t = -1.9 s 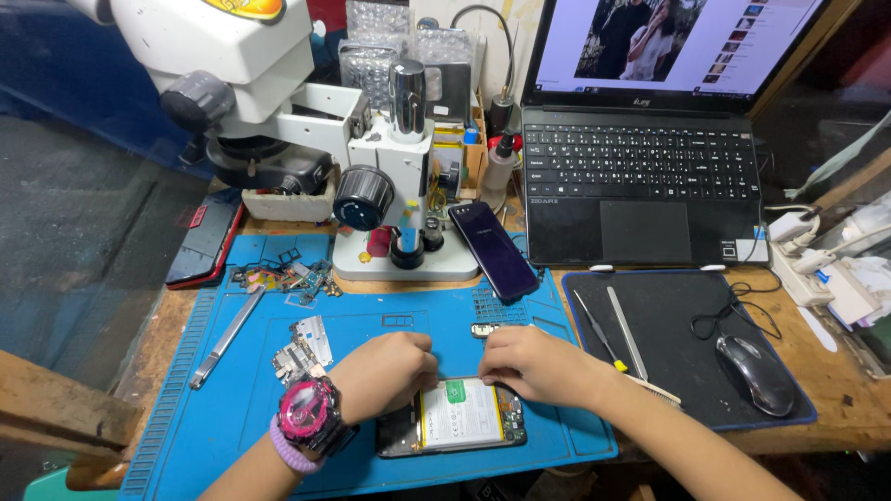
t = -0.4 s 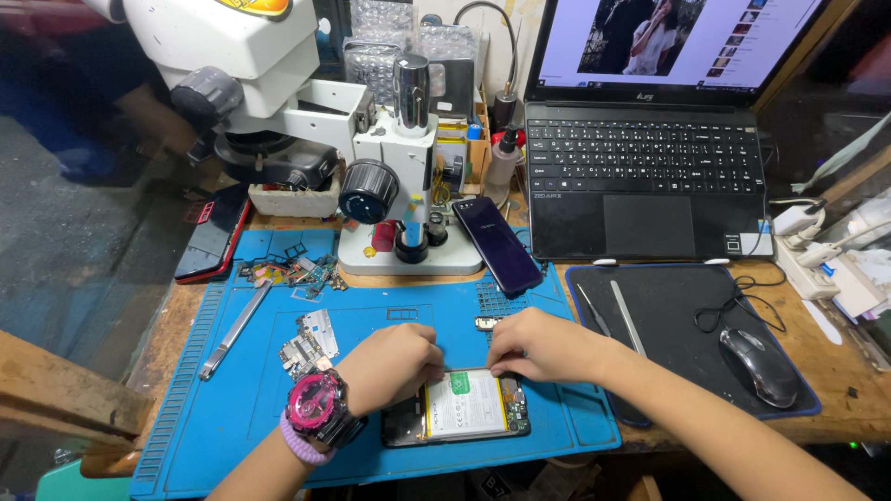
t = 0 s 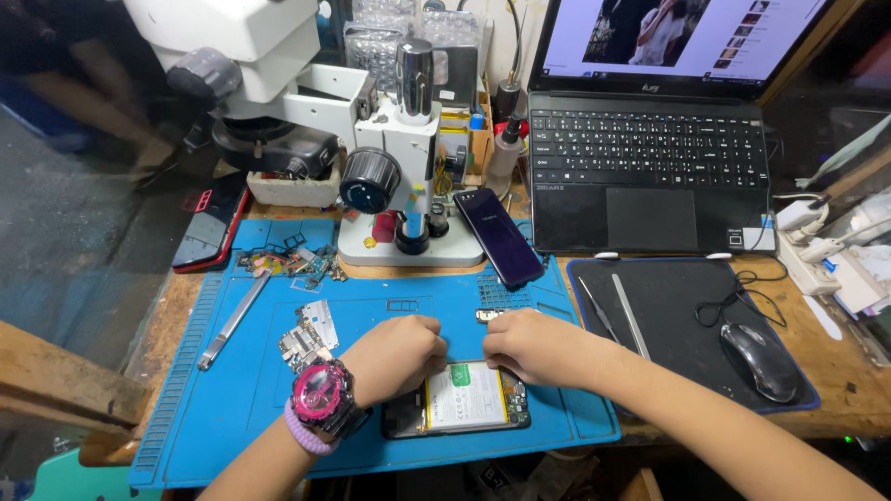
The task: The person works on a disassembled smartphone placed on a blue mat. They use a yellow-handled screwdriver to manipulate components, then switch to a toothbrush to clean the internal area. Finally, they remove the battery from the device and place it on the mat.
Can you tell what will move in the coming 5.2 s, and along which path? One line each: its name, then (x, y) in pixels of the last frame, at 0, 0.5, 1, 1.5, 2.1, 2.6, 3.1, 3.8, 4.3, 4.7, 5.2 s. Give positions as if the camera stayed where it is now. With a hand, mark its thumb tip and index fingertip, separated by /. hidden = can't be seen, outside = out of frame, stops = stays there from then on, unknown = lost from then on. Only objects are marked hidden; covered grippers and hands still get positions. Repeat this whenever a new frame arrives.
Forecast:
left hand: (440, 369)/(430, 367) (444, 367)/(435, 363) (447, 379)/(449, 364) (427, 375)/(432, 366) (423, 371)/(419, 369) (422, 373)/(420, 369) (422, 364)/(430, 365) (421, 361)/(426, 362) (417, 370)/(428, 369) (418, 366)/(423, 371) (418, 369)/(421, 371)
right hand: (493, 369)/(498, 364) (495, 364)/(494, 356) (492, 373)/(488, 363) (499, 363)/(492, 351) stops

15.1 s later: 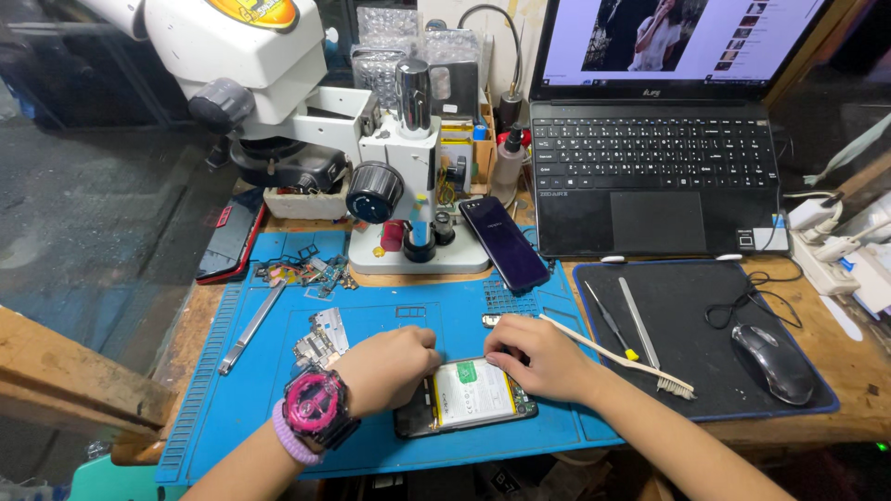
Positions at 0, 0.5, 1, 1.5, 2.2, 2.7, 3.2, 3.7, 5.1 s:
left hand: (421, 374)/(429, 370) (429, 389)/(427, 377) (432, 374)/(433, 364) (426, 374)/(426, 374) (431, 377)/(436, 364) (435, 373)/(435, 369) (432, 380)/(438, 365) (445, 376)/(445, 364) (447, 379)/(446, 372)

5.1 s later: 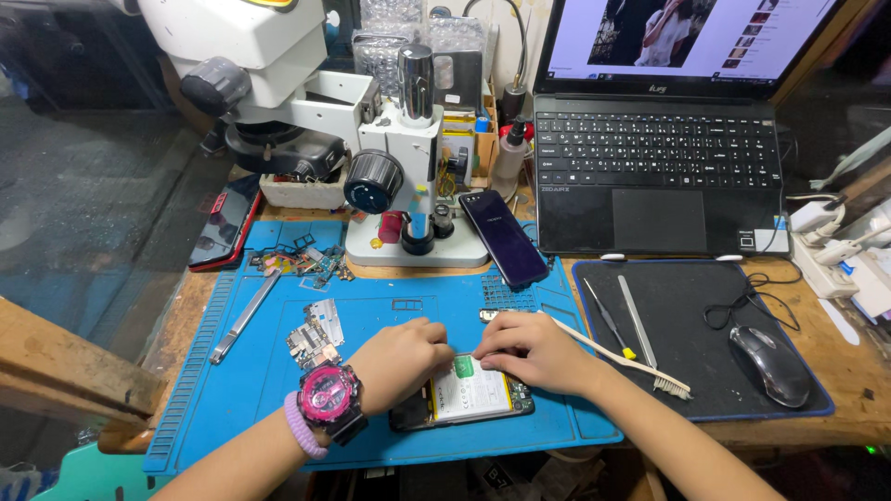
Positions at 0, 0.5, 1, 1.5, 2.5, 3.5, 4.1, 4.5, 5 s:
left hand: (442, 374)/(442, 367) (445, 372)/(448, 360) (441, 361)/(448, 346) (434, 363)/(446, 342) (434, 364)/(440, 353) (445, 359)/(443, 351) (448, 357)/(441, 351) (449, 360)/(448, 348) (468, 418)/(480, 380)
right hand: (484, 366)/(478, 358) (481, 363)/(484, 354) (483, 366)/(481, 356) (482, 365)/(478, 354) (472, 365)/(475, 358) (478, 364)/(472, 343) (514, 335)/(504, 313) (736, 348)/(750, 317) (731, 353)/(739, 325)

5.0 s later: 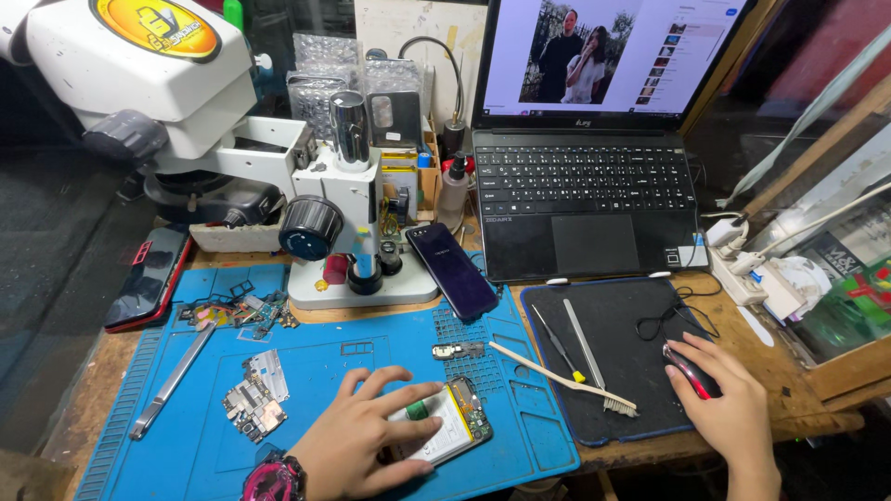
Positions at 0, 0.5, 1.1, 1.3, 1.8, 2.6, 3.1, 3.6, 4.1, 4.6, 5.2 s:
opened smartphone with exposed white battery: (423, 431) (422, 435) (424, 435) (423, 433) (424, 431) (425, 431) (424, 431) (424, 432) (423, 432) (418, 437) (413, 451)
left hand: (424, 470)/(435, 426) (411, 483)/(435, 432) (414, 479)/(436, 428) (414, 478)/(436, 429) (414, 478)/(438, 428) (415, 478)/(437, 427) (428, 467)/(445, 414) (426, 468)/(441, 419) (426, 469)/(443, 411) (430, 432)/(416, 389) (426, 398)/(413, 392)
right hand: (672, 371)/(676, 342) (672, 372)/(675, 343) (679, 374)/(680, 348) (678, 375)/(680, 347) (677, 373)/(679, 346) (677, 373)/(679, 346) (677, 374)/(679, 348) (677, 374)/(679, 347) (677, 374)/(680, 347) (695, 358)/(699, 347) (434, 491)/(433, 359)

